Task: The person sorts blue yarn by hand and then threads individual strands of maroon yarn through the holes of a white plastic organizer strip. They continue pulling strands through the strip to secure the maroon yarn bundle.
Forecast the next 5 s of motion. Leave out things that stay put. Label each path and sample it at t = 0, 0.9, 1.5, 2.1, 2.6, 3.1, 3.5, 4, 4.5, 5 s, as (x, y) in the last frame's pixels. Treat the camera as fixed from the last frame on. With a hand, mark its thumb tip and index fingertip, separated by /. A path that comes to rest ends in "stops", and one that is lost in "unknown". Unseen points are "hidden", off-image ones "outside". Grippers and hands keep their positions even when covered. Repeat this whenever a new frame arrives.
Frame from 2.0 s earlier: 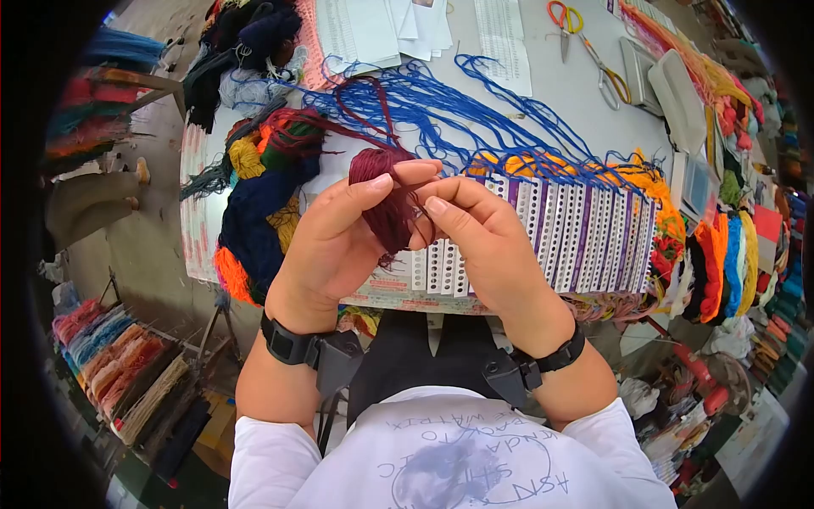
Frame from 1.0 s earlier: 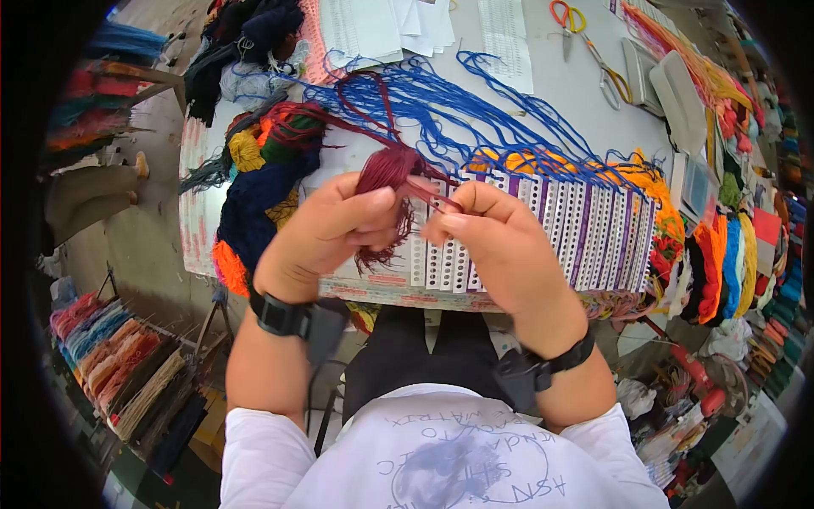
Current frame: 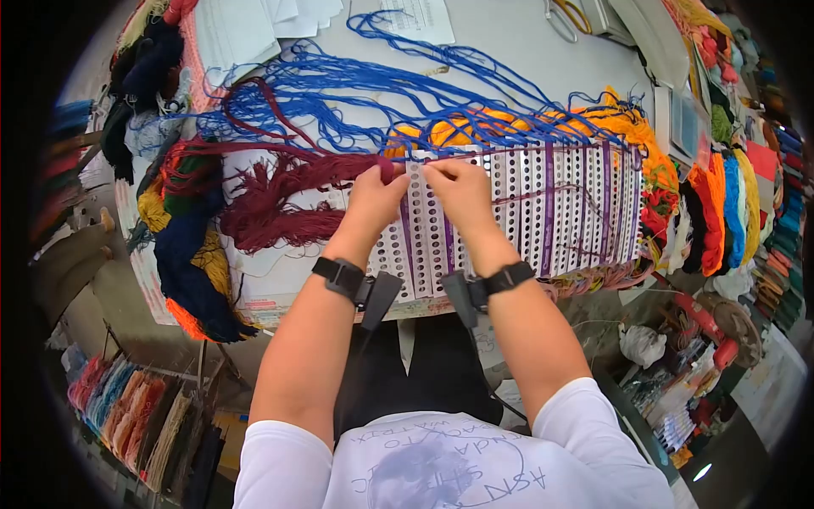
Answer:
maroon yarn bundle: (305, 188) (301, 189) (302, 183) (229, 247) (178, 304) (139, 342) (149, 351) (162, 377) (169, 362) (172, 352)
maroon yarn strand: (509, 191) (424, 173) (367, 174) hidden hidden hidden hidden hidden hidden hidden
left hand: (405, 176)/(405, 171) (337, 163)/(346, 159) (285, 173)/(284, 175) (196, 219)/(262, 178) (145, 288)/(202, 256) (158, 396)/(174, 295) (177, 412)/(190, 307) (196, 448)/(214, 327) (195, 432)/(224, 304) (219, 446)/(230, 272)
right hand: (426, 169)/(428, 171) (446, 183)/(444, 169) (437, 180)/(439, 170) (292, 250)/(296, 219) (240, 342)/(242, 324) (222, 398)/(220, 381) (232, 403)/(240, 384) (263, 421)/(267, 407) (267, 401)/(276, 388) (270, 400)/(274, 389)

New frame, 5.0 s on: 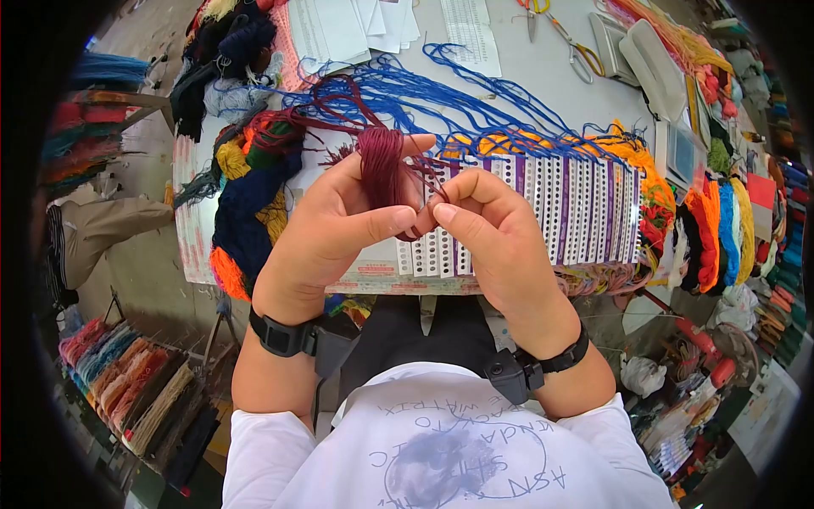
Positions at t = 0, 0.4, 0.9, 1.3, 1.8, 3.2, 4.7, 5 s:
maroon yarn bundle: (380, 169) (387, 166) (401, 156) (415, 141) (416, 144) (394, 162) (371, 144) (433, 117)
maroon yarn strand: hidden hidden hidden hidden (466, 175) (553, 182) (429, 143) (473, 145)
left hand: (415, 212)/(427, 145) (432, 220)/(427, 139) (423, 211)/(435, 139) (458, 189)/(447, 116) (443, 178)/(440, 124) (473, 167)/(471, 164) (336, 103)/(334, 106) (448, 121)/(452, 109)
right hand: (440, 208)/(438, 207) (435, 226)/(448, 202) (457, 213)/(467, 191) (462, 201)/(468, 173) (485, 179)/(476, 157) (488, 167)/(487, 169) (498, 176)/(501, 169) (499, 164)/(499, 155)

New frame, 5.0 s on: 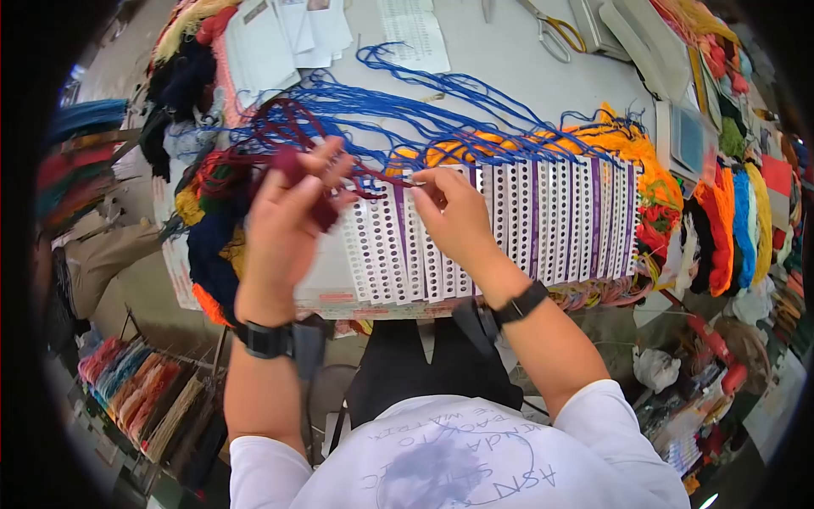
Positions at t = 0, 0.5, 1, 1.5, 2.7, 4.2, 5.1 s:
maroon yarn bundle: (293, 176) (361, 228) (366, 230) (329, 232) (264, 231) (339, 182) (290, 183)
maroon yarn strand: hidden hidden hidden (384, 249) (568, 243) (457, 181) (402, 165)
left hand: (308, 177)/(321, 154) (370, 237)/(399, 212) (386, 241)/(406, 207) (343, 246)/(369, 206) (132, 237)/(134, 241) (377, 166)/(388, 164) (242, 155)/(238, 150)
right hand: (416, 196)/(418, 182) (430, 263)/(419, 264) (428, 281)/(421, 272) (388, 282)/(385, 278) (721, 255)/(718, 243) (477, 188)/(475, 179) (471, 189)/(473, 180)

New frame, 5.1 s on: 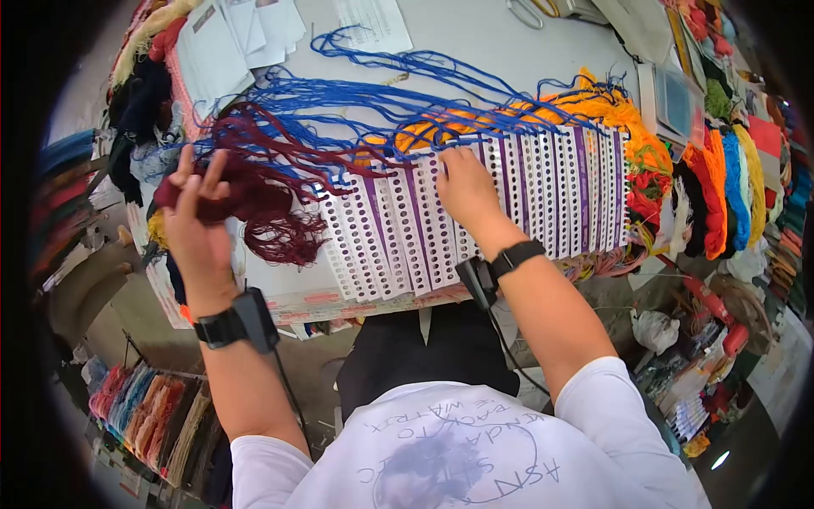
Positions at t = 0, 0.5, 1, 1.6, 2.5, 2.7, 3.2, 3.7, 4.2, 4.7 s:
maroon yarn bundle: (248, 197) (260, 237) (242, 254) (241, 213) (329, 173) (333, 165) (447, 149) (384, 138) (294, 147) (339, 160)
maroon yarn strand: hidden hidden (294, 279) (563, 165) (551, 163) (570, 163) (558, 204) (595, 169) (675, 237) (523, 161)
left hand: (194, 178)/(189, 173) (245, 223)/(294, 204) (251, 241)/(272, 219) (141, 239)/(150, 237) (412, 170)/(421, 162) (419, 165)/(430, 153) (546, 217)/(557, 197) (396, 141)/(386, 172) (206, 145)/(218, 130) (420, 170)/(424, 164)
right hand: (446, 173)/(448, 162) (312, 250)/(313, 244) (300, 267)/(296, 278) (701, 200)/(697, 203) (560, 164)/(546, 161) (593, 168)/(565, 158) (573, 220)/(551, 211) (705, 195)/(695, 197) (770, 220)/(765, 210) (444, 160)/(445, 161)

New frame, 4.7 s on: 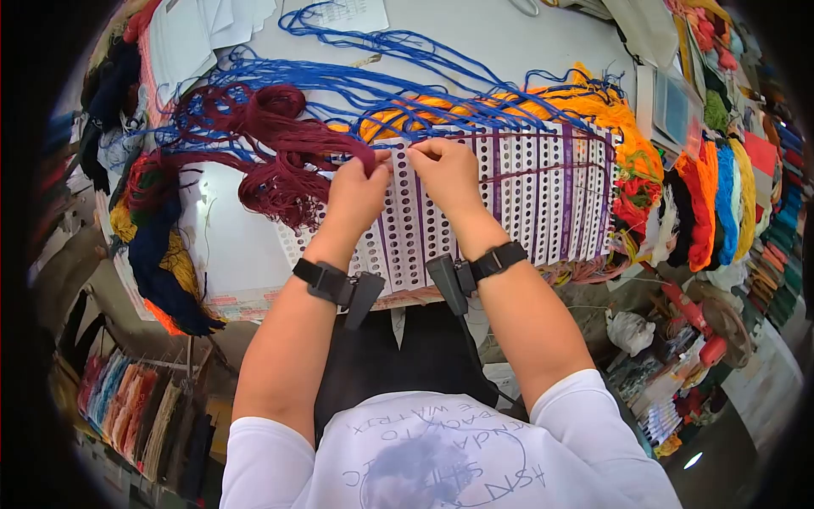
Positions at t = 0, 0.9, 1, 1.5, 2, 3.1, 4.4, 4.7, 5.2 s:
maroon yarn bundle: (295, 150) (287, 148) (292, 146) (247, 150) (190, 234) (86, 327) (163, 309) (201, 312) (172, 195)
maroon yarn strand: (502, 159) (425, 157) (420, 157) (352, 152) hidden hidden hidden hidden hidden
maroon yarn strand: hidden hidden hidden hidden hidden (154, 374) (301, 346) (384, 395) (523, 214)
left hand: (384, 163)/(390, 157) (312, 143)/(321, 142) (373, 157)/(372, 142) (192, 150)/(187, 164) (157, 223)/(239, 159) (93, 383)/(113, 248) (243, 447)/(255, 207) (193, 425)/(291, 294) (62, 243)/(65, 250)
right hand: (412, 153)/(413, 154) (447, 161)/(446, 152) (445, 153)/(445, 146) (433, 159)/(433, 150) (241, 264)/(244, 225) (176, 414)/(178, 391) (300, 399)/(305, 369) (499, 441)/(467, 413) (757, 288)/(756, 281)

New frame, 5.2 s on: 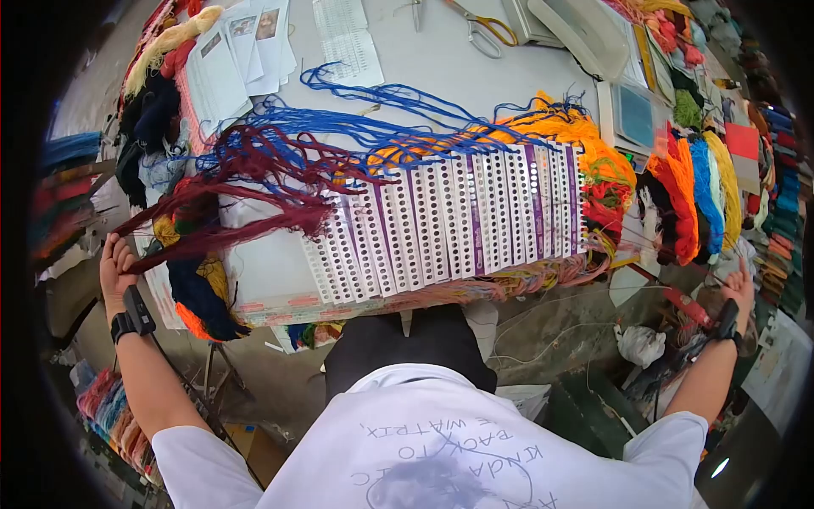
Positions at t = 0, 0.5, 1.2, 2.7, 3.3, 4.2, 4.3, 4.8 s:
maroon yarn bundle: (216, 210) (317, 172) (319, 174) (324, 173) (321, 184) (310, 188) (310, 189) (320, 182)
maroon yarn strand: (470, 201) (509, 184) (477, 181) hidden hidden hidden hidden hidden
left hand: (112, 233)/(115, 238) (403, 181)/(406, 173) (393, 168)/(395, 173) (366, 177)/(394, 172) (339, 185)/(383, 182) (322, 190)/(365, 184) (322, 193)/(362, 187) (339, 207)/(360, 197)
right hand: (740, 259)/(737, 253) (443, 166)/(443, 169) (431, 184)/(431, 168) (366, 206)/(365, 204) (367, 205)/(356, 204) (360, 217)/(356, 219) (361, 219)/(356, 221) (382, 235)/(374, 235)

